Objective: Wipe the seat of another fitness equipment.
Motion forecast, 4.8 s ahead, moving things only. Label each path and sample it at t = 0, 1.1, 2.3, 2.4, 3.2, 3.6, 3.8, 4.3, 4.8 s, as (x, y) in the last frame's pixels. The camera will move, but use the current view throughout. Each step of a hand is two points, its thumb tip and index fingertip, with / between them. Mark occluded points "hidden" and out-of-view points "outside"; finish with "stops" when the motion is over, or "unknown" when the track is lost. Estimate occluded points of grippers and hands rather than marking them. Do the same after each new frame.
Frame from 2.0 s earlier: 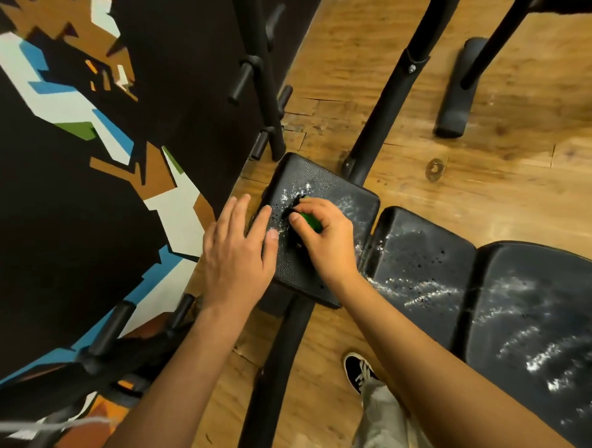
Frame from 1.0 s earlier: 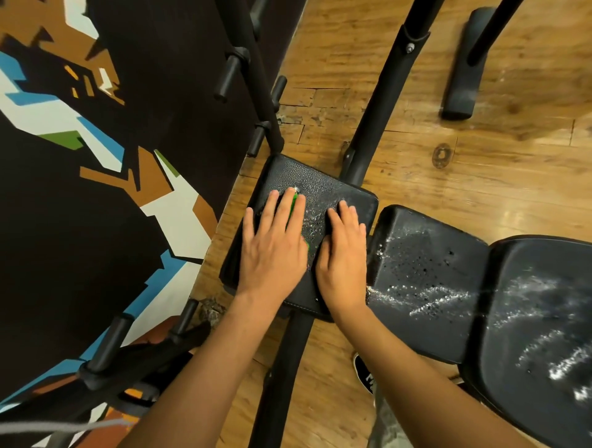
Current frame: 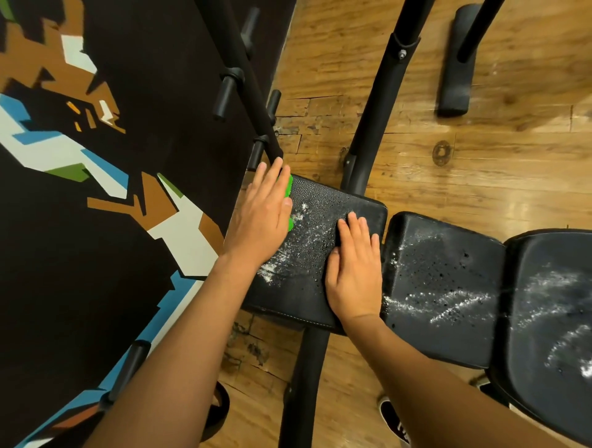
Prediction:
green cleaning cloth: (290, 201) (267, 269) (300, 177) (299, 181) (281, 251) (297, 199) (291, 221) (303, 191) (284, 260)
left hand: (287, 194)/(285, 164) (263, 270)/(264, 234) (297, 183)/(296, 152) (297, 187)/(295, 156) (274, 260)/(277, 227) (292, 208)/(294, 175) (287, 230)/(288, 197) (299, 201)/(299, 168) (277, 272)/(279, 238)

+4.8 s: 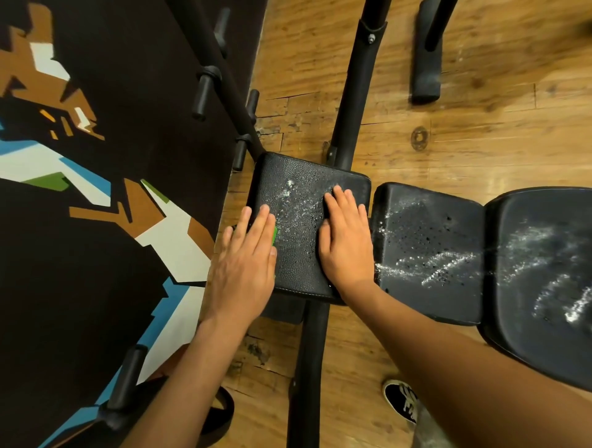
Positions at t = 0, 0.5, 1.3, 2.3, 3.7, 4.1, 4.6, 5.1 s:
green cleaning cloth: (275, 236) (288, 173) (292, 166) (296, 181) (290, 245) (298, 198) (297, 215) (306, 176)
left hand: (269, 247)/(268, 214) (285, 181)/(282, 152) (288, 174)/(286, 143) (292, 190)/(288, 159) (287, 253)/(285, 218) (293, 207)/(288, 176) (293, 221)/(290, 189) (303, 183)/(299, 150)

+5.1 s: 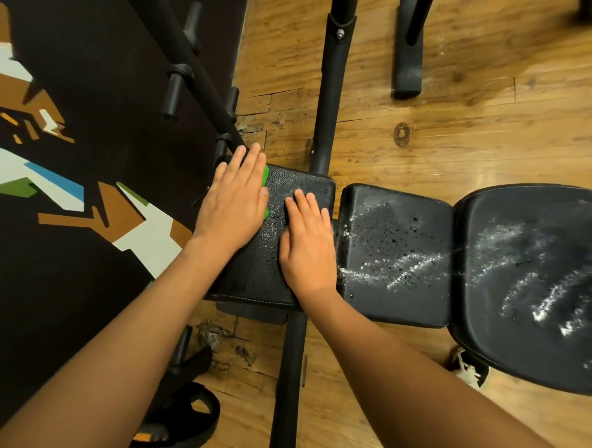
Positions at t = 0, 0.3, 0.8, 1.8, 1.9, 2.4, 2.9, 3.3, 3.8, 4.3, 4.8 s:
green cleaning cloth: (265, 179) (256, 259) (269, 215) (282, 175) (280, 184) (275, 252) (276, 251) (284, 220) (281, 236) (294, 185) (287, 263)
left hand: (262, 187)/(258, 153) (252, 268)/(248, 229) (262, 225)/(260, 191) (276, 182)/(275, 151) (275, 191)/(273, 158) (270, 265)/(268, 229) (271, 263)/(269, 228) (278, 231)/(276, 200) (277, 245)/(273, 213) (290, 194)/(286, 163) (284, 274)/(280, 239)
right hand: (289, 228)/(291, 197) (289, 229)/(291, 198) (289, 228)/(290, 198) (289, 228)/(291, 198) (289, 227)/(291, 199) (292, 226)/(292, 200) (376, 263)/(387, 234) (378, 268)/(390, 238) stops

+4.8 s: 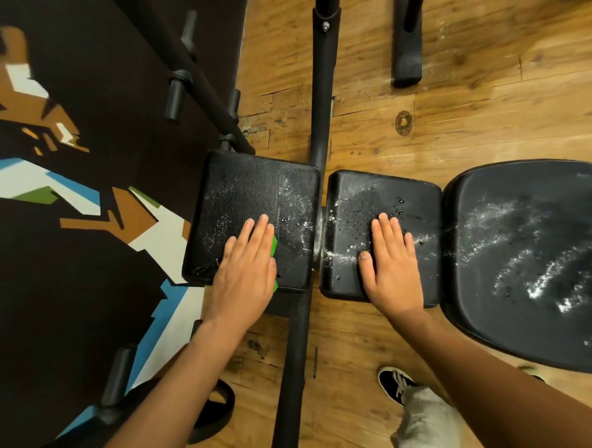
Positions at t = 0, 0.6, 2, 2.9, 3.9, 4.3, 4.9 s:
green cleaning cloth: (274, 248) (291, 190) (283, 254) (300, 195) (299, 251) (317, 183) (318, 183)
left hand: (270, 258)/(268, 225) (287, 199)/(283, 169) (278, 264)/(276, 230) (295, 205)/(292, 175) (293, 262)/(292, 231) (311, 190)/(309, 163) (314, 191)/(310, 162)

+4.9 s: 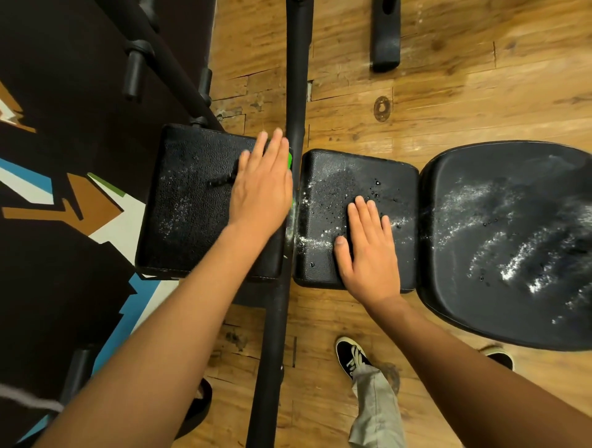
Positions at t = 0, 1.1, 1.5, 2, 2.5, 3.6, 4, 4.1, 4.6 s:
green cleaning cloth: (290, 163) (309, 211) (313, 182) (318, 177) (320, 239) (327, 231) (337, 150) (338, 149) (342, 222)
left hand: (285, 171)/(281, 139) (303, 222)/(295, 190) (308, 190)/(302, 158) (313, 191)/(307, 160) (314, 248)/(309, 213) (325, 245)/(316, 212) (335, 160)/(327, 130) (336, 159)/(328, 129) (342, 235)/(334, 204)
right hand: (342, 235)/(354, 203) (342, 236)/(354, 204) (342, 236)/(354, 204) (342, 236)/(354, 204) (344, 237)/(353, 205) (366, 244)/(374, 211) (365, 244)/(375, 210) (365, 244)/(375, 211) (383, 241)/(389, 210)

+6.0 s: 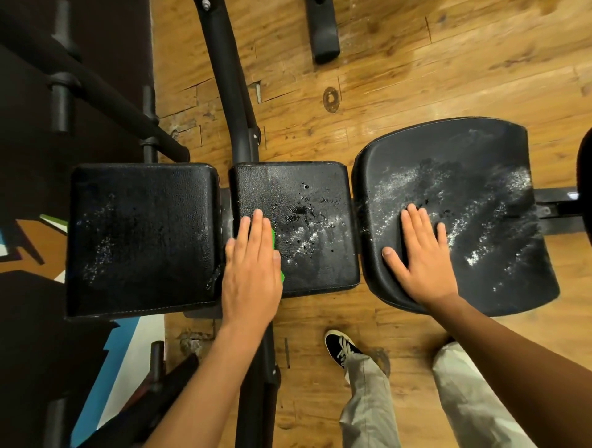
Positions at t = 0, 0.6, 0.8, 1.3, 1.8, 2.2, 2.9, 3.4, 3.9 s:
green cleaning cloth: (274, 242) (281, 209) (289, 257) (287, 181) (294, 227) (297, 179) (305, 223) (301, 201) (302, 224)
left hand: (271, 251)/(261, 220) (280, 215)/(269, 185) (286, 269)/(276, 237) (284, 194)/(273, 164) (292, 243)/(282, 213) (296, 188)/(285, 158) (301, 236)/(296, 203) (297, 210)/(293, 180) (297, 237)/(290, 204)

